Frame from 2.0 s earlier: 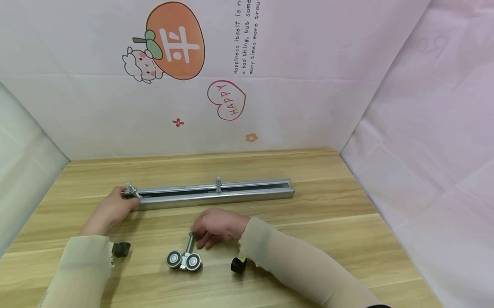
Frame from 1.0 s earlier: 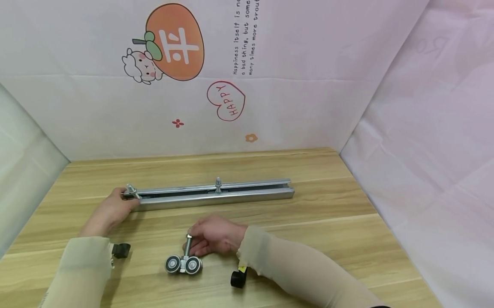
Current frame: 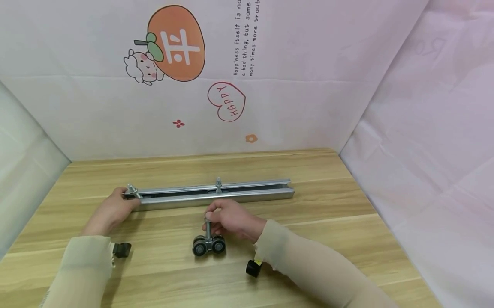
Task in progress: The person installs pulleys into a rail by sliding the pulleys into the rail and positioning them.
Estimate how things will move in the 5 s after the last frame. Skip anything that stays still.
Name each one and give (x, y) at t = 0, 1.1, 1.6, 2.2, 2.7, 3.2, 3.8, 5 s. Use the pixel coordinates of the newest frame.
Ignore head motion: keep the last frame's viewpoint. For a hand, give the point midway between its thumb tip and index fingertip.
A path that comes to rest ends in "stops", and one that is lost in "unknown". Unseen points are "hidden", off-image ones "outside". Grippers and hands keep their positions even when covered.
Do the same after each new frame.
metal four-wheel pulley with bolt: (208, 243) (217, 240) (221, 239) (236, 234) (251, 231) (268, 226) (285, 222) (298, 217)
right hand: (210, 217) (224, 231) (229, 231) (244, 226) (259, 221) (278, 216) (294, 212) (306, 206)

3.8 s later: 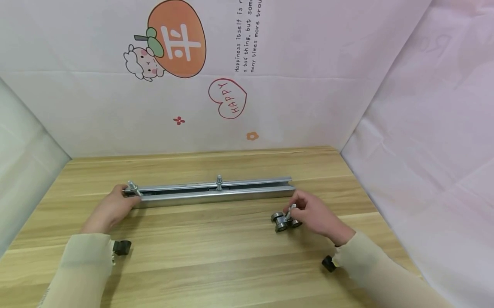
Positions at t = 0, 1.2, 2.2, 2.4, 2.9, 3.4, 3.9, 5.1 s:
metal four-wheel pulley with bolt: (286, 220) (299, 216) (310, 202) (313, 199) (319, 191) (313, 186) (305, 186) (295, 184)
right hand: (295, 210) (307, 205) (319, 189) (322, 186) (328, 179) (322, 175) (313, 174) (297, 176)

